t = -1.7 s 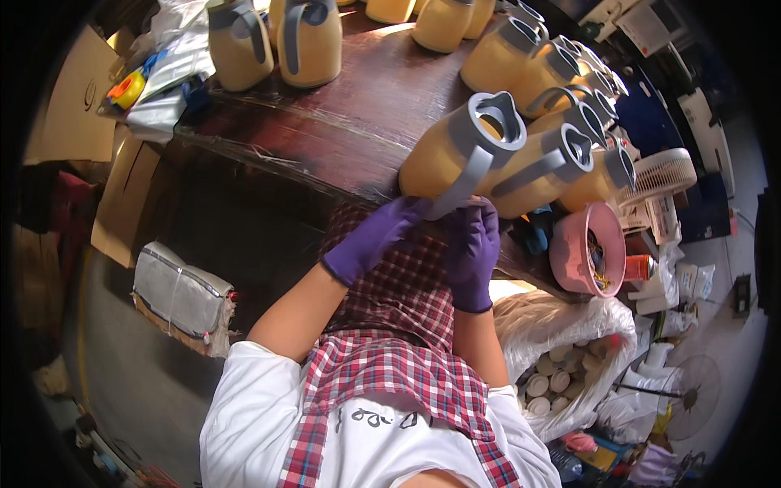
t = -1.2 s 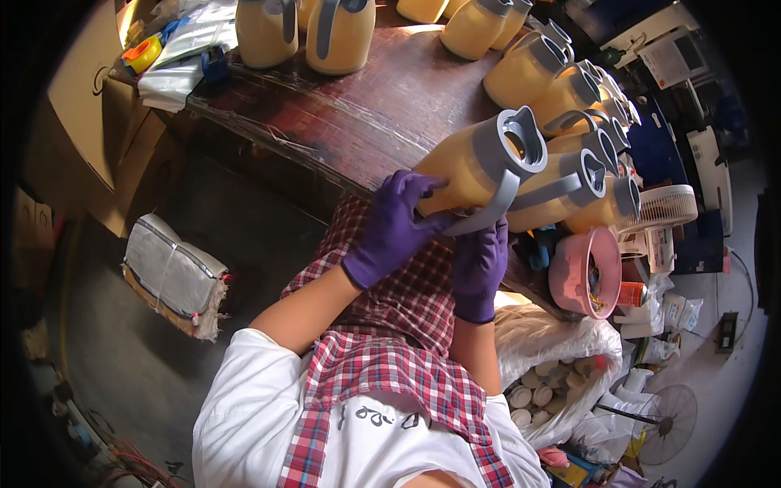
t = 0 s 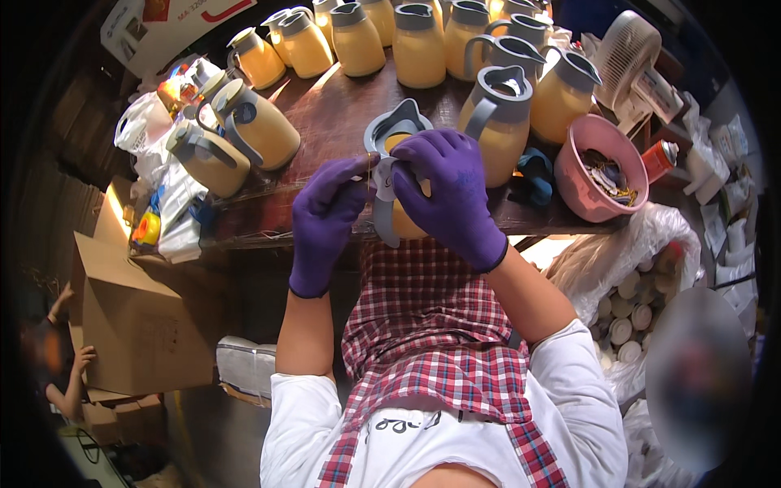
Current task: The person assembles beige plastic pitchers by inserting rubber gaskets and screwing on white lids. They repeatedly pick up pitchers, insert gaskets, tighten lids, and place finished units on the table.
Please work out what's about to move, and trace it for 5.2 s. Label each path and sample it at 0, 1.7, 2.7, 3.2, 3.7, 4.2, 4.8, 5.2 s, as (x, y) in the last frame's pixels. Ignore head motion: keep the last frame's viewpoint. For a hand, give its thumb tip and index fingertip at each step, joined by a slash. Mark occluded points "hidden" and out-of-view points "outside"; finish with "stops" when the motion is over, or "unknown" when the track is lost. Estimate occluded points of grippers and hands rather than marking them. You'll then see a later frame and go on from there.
beige pitcher with grey handle: (403, 171) (381, 175) (424, 249) (437, 299) (424, 278) (414, 281) (425, 285) (283, 176)
round tag with gold string: (384, 178) hidden hidden hidden (457, 277) (457, 291) hidden hidden
cream screw lid: hidden hidden (505, 186) (469, 267) (488, 277) (475, 264) (466, 244) (243, 137)
left hand: (368, 187)/(370, 158) (308, 200)/(306, 179) (375, 260)/(379, 233) (411, 263)/(415, 267) (451, 308)/(452, 273) (454, 317)/(443, 285) (420, 303)/(415, 274) (260, 196)/(259, 185)
right hand: (399, 170)/(402, 157) (628, 312)/(636, 303) (529, 220)/(545, 190) (496, 292)/(474, 251) (493, 259)/(478, 230) (475, 251)/(461, 226) (485, 226)/(468, 218) (547, 338)/(557, 323)

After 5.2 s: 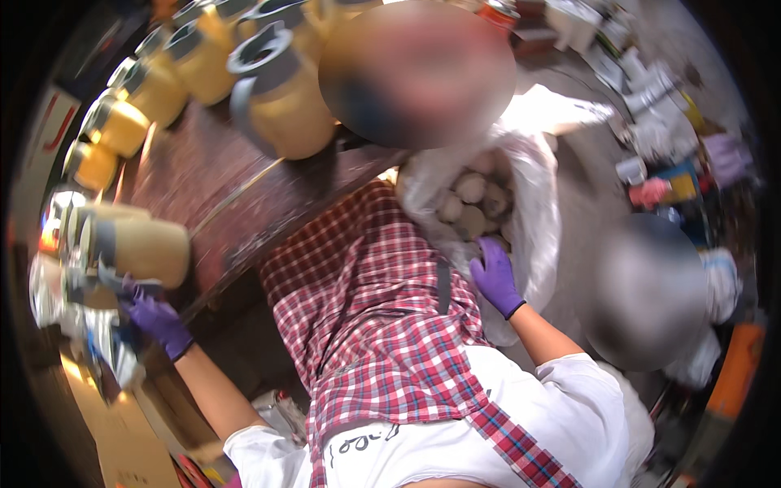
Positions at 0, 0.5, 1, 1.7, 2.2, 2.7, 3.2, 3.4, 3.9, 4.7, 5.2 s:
beige pitcher with grey handle: (140, 253) (122, 226) stops
cream screw lid: (90, 244) (80, 216) stops
white plastic bag of lids: (482, 213) (471, 216) (445, 226) (541, 216) (518, 191) (528, 200) (523, 188) (526, 188) (530, 196) (533, 219) (516, 206)
left hand: (129, 285)/(125, 275) (392, 214)/(373, 190) (379, 205)/(381, 200) (503, 175)/(502, 175) (448, 183)/(435, 136) (491, 247)/(495, 244) (451, 191)/(433, 163) (460, 198)/(452, 174) (450, 218)/(450, 207) (415, 223)/(419, 194) (477, 193)/(466, 164)
right hand: (472, 261)/(476, 240) (532, 271)/(557, 245) (455, 315)/(462, 303) (555, 294)/(554, 293) (504, 258)/(499, 251) (559, 286)/(553, 281) (576, 262)/(571, 257) (584, 253)/(574, 248) (589, 250)/(580, 245) (628, 325)/(630, 318) (525, 137)/(525, 132)

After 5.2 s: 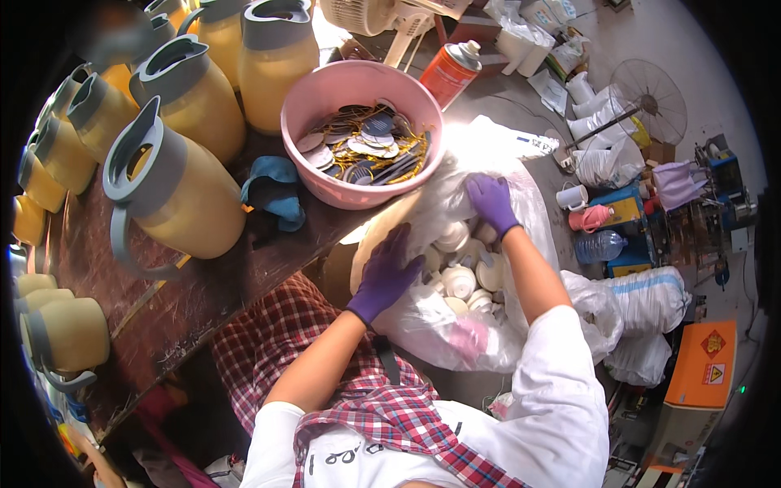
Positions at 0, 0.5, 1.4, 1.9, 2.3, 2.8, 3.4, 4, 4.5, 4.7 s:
white plastic bag of lids: (458, 262) (454, 269) (460, 309) stops
beige pitcher with grey handle: (174, 189) (174, 189) (180, 196) (135, 336) (133, 352) stops
round tag with gold string: hidden hidden hidden hidden (373, 89) (265, 353) (234, 352) (232, 321) (114, 379) (115, 385)
left hand: (420, 261)/(406, 229) (375, 253)/(376, 236) (171, 257)/(151, 240) (173, 373)/(143, 362) (275, 399)/(274, 380) (242, 376)/(248, 350) (213, 395)/(220, 364) (194, 387)/(197, 377) (112, 400)/(90, 375) (115, 397)/(95, 385)
right hand: (466, 189)/(465, 180) (505, 164)/(494, 162) (405, 329)/(389, 315) (392, 117)/(390, 113) (395, 83)/(384, 75) (275, 341)/(245, 328) (240, 350)/(232, 343) (245, 311)/(242, 309) (115, 367)/(100, 366) (110, 370)/(100, 365)

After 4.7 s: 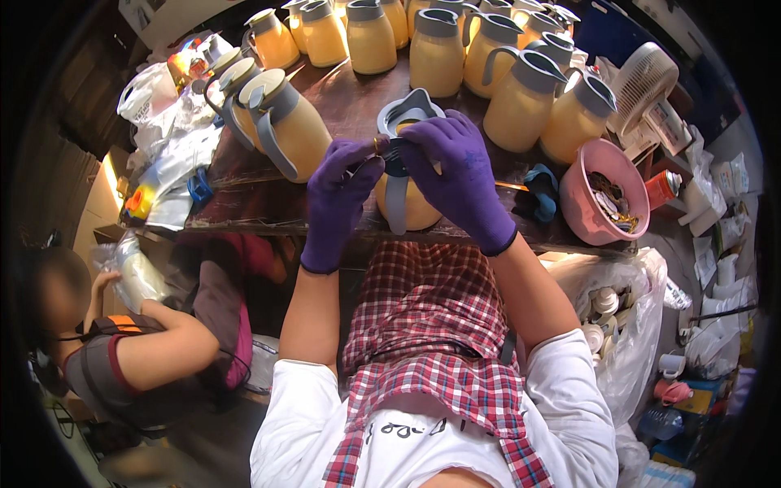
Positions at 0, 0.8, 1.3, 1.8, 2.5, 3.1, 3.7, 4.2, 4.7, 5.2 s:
beige pitcher with grey handle: (409, 165) (419, 175) (388, 168) (429, 163) (405, 255) (477, 294) (465, 309) (470, 314) (457, 336) (447, 324)
round tag with gold string: (398, 159) (334, 104) hidden hidden hidden (467, 259) (474, 274) (492, 282) (480, 286) (468, 290)
cream screw lid: hidden hidden hidden hidden (604, 334) (566, 248) (521, 286) (530, 303) (491, 354) (506, 316)
left hand: (380, 165)/(382, 141) (321, 113)/(333, 104) (337, 209)/(332, 180) (425, 222)/(388, 179) (334, 251)/(347, 227) (442, 267)/(444, 260) (444, 272)/(446, 270) (476, 277)/(473, 272) (472, 285)/(478, 284) (450, 276)/(448, 275)
right hand: (407, 150)/(409, 139) (402, 163)/(393, 122) (575, 286)/(583, 271) (580, 344)/(585, 335) (580, 341)/(589, 322) (548, 305)/(566, 273) (546, 320)/(536, 259) (537, 336)/(539, 276) (511, 402)/(479, 380) (539, 313)/(504, 285)

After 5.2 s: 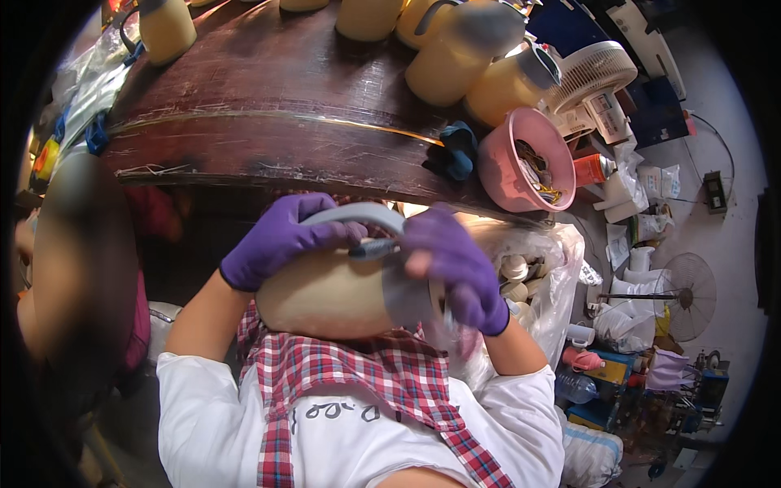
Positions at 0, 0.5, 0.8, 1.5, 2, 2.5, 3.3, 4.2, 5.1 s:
beige pitcher with grey handle: (348, 290) (285, 212) (159, 73) (125, 69) stops
round tag with gold string: (372, 249) (316, 219) hidden hidden hidden hidden hidden hidden hidden
cream screw lid: (442, 299) (343, 165) (136, 29) (107, 35) stops
beige pitcher with grey handle: (366, 15) (366, 15) (366, 15) (359, 1) (275, 85) (298, 85) stops
round tag with gold string: hidden hidden hidden hidden hidden (553, 136) (392, 201) (364, 210) (359, 141)
left hand: (352, 232)/(349, 231) (271, 225)/(261, 199) (142, 106)/(140, 106) outside (253, 33)/(263, 17) (274, 183)/(290, 170) (375, 198)/(377, 186) (324, 202)/(334, 178) (290, 178)/(294, 173)
right hand: (460, 282)/(418, 246) (435, 178)/(418, 158) (364, 240)/(353, 231) (352, 258)/(344, 245) (521, 147)/(514, 138) (560, 141)/(555, 134) (391, 208)/(390, 186) (380, 200)/(367, 189) (375, 142)/(371, 148)

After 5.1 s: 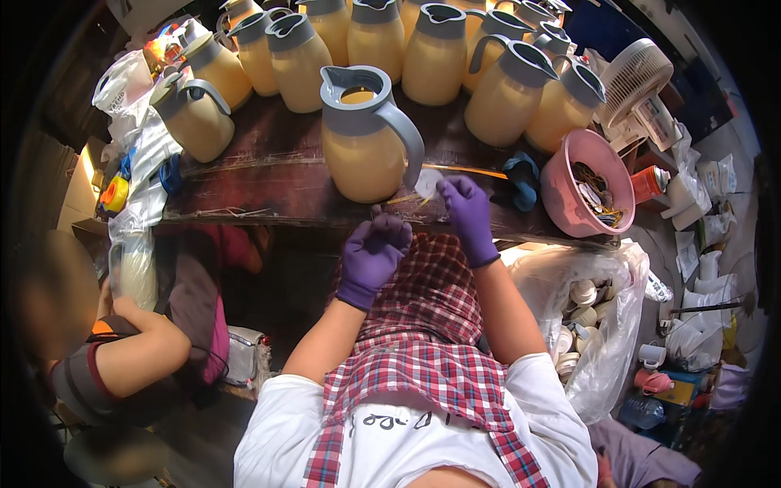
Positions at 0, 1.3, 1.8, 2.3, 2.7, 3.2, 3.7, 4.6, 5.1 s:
beige pitcher with grey handle: (364, 137) (364, 137) (364, 137) (364, 137) (310, 138) (284, 153) (298, 135) (330, 182) (472, 300)
round tag with gold string: (427, 183) (294, 98) (358, 190) (317, 103) (271, 114) hidden hidden hidden (482, 283)
cream screw lid: hidden hidden hidden hidden hidden hidden hidden (591, 345) (585, 310)
left hand: (366, 220)/(370, 216) (278, 141)/(277, 120) (295, 212)/(305, 202) (253, 141)/(267, 125) (276, 113)/(272, 104) (255, 111)/(256, 92) (257, 176)/(245, 157) (277, 203)/(274, 190) (451, 268)/(454, 268)
right hand: (442, 182)/(439, 188) (308, 92)/(311, 82) (370, 192)/(372, 184) (329, 110)/(328, 97) (298, 120)/(291, 100) (306, 140)/(296, 118) (598, 346)/(594, 338) (591, 353)/(603, 337) (569, 321)/(594, 289)

